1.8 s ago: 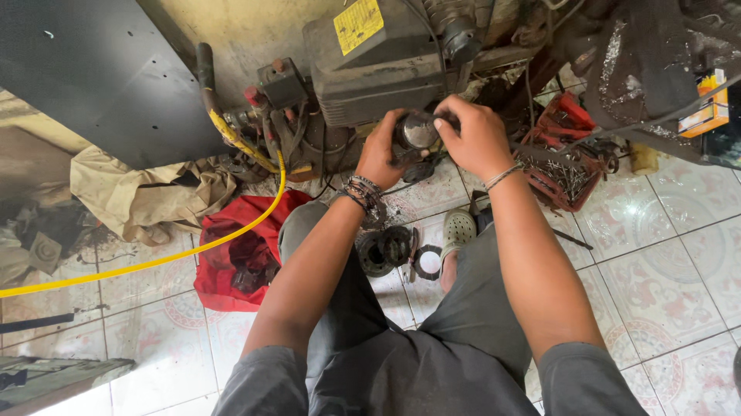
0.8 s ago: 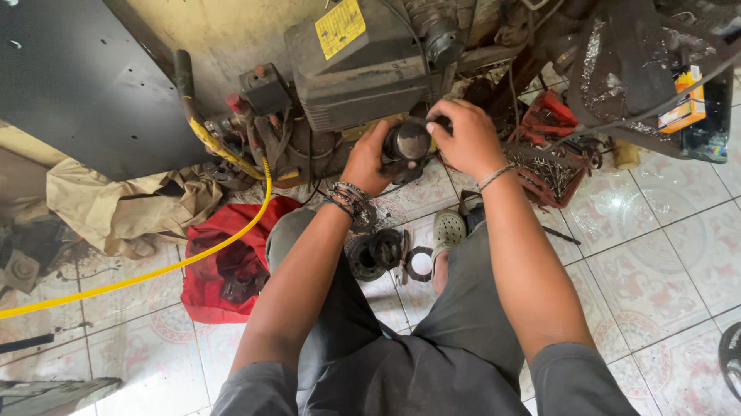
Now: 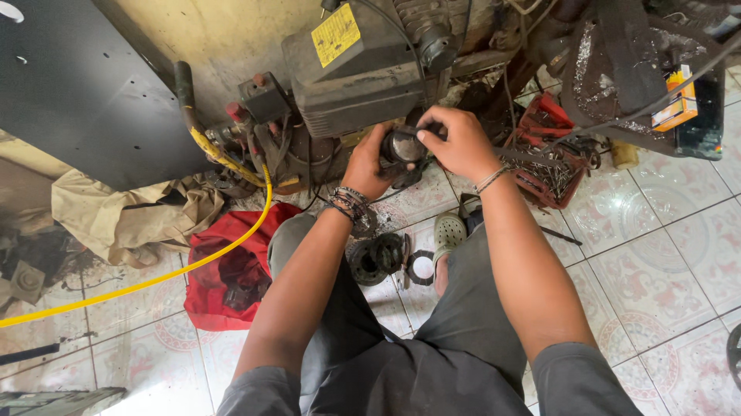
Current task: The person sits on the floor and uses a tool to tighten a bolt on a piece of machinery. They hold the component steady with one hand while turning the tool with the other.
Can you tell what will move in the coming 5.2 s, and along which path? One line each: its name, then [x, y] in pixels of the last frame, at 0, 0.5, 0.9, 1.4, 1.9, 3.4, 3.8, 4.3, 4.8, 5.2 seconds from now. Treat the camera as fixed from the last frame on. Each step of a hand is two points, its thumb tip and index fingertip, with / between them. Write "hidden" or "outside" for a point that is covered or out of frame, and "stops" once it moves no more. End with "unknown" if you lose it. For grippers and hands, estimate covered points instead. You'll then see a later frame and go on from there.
round metal piston: [405, 146] [406, 148] [407, 149] [406, 145] [405, 144] [384, 128] stops
long flat metal blade: [498, 151] [506, 133] [505, 136] [508, 139] [511, 154] [498, 139] stops
left hand: [417, 165]/[400, 125] [417, 170]/[402, 130] [417, 171]/[404, 130] [415, 167]/[400, 128] [415, 165]/[398, 126] [401, 145]/[372, 112] stops

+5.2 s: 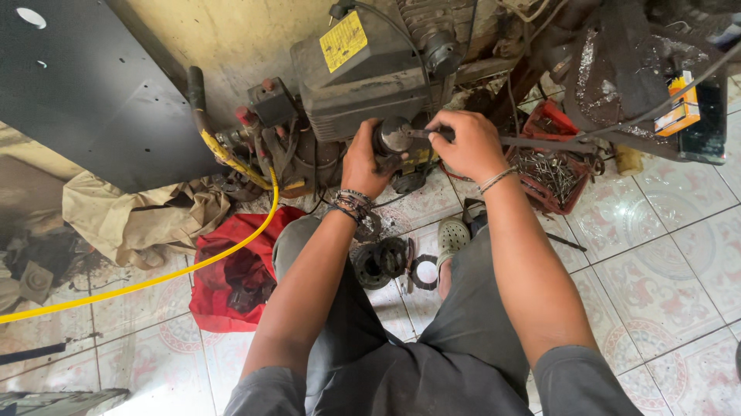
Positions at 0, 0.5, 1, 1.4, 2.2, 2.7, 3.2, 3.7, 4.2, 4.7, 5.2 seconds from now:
round metal piston: [393, 136] [396, 137] [398, 141] [398, 141] [396, 139] [395, 139] [396, 138] [393, 135] [407, 138] [443, 147] [472, 156]
long flat metal blade: [505, 141] [503, 141] [512, 141] [508, 141] [494, 139] [508, 138] [492, 147] [515, 145] [519, 165] [546, 172] [563, 188]
left hand: [407, 155]/[382, 121] [409, 156]/[386, 121] [411, 159]/[388, 123] [411, 159]/[389, 123] [409, 159]/[388, 123] [408, 157]/[385, 123] [409, 158]/[386, 124] [408, 151]/[382, 121] [424, 155]/[396, 124] [457, 163]/[435, 132] [481, 175]/[466, 142]
right hand: [433, 138]/[430, 133] [430, 140]/[427, 135] [439, 137]/[436, 131] [437, 141]/[432, 134] [422, 145]/[418, 141] [431, 134]/[430, 128] [420, 140]/[416, 132] [440, 132]/[436, 126] [442, 136]/[438, 128] [478, 144]/[476, 137] [500, 158]/[498, 150]

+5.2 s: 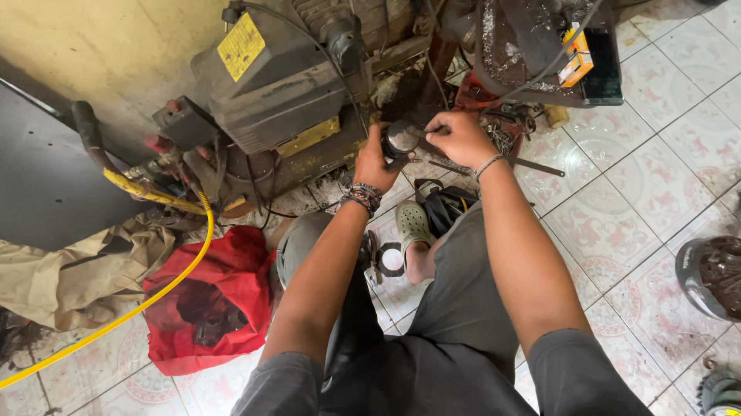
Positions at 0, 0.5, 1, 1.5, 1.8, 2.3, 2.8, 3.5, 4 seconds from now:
round metal piston: [401, 139] [395, 137] [365, 132] [344, 118] [329, 117] [318, 119] [319, 118] [313, 120] [307, 121]
long flat metal blade: [492, 154] [480, 154] [457, 151] [436, 131] [431, 132] [425, 136] [426, 149] [420, 155] [412, 157]
left hand: [413, 156]/[392, 126] [407, 154]/[386, 125] [379, 148]/[354, 119] [359, 133]/[329, 106] [346, 131]/[303, 92] [342, 131]/[301, 103] [339, 128]/[303, 97] [331, 128]/[295, 101] [329, 132]/[290, 102]
right hand: [429, 136]/[426, 128] [421, 132]/[418, 123] [401, 124]/[400, 117] [387, 111]/[384, 103] [371, 113]/[360, 101] [357, 118]/[344, 105] [354, 117]/[343, 106] [349, 119]/[338, 109] [345, 122]/[333, 111]

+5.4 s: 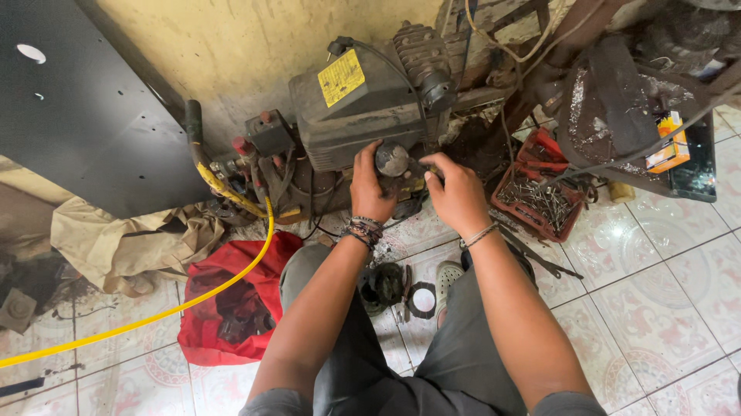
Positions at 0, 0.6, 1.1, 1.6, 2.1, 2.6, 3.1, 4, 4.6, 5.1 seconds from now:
round metal piston: [391, 162] [394, 163] [396, 165] [394, 162] [395, 164] [395, 165] [396, 165] [402, 165] [406, 168] [399, 169]
long flat metal blade: [496, 222] [489, 222] [482, 222] [482, 224] [482, 224] [480, 227] [480, 226] [481, 224] [485, 225] [491, 224]
left hand: [408, 176]/[381, 141] [411, 176]/[384, 142] [408, 179]/[386, 144] [410, 175]/[382, 142] [409, 177]/[380, 147] [407, 180]/[380, 149] [409, 180]/[378, 149] [414, 182]/[387, 149] [411, 188]/[394, 151] [407, 187]/[386, 151]

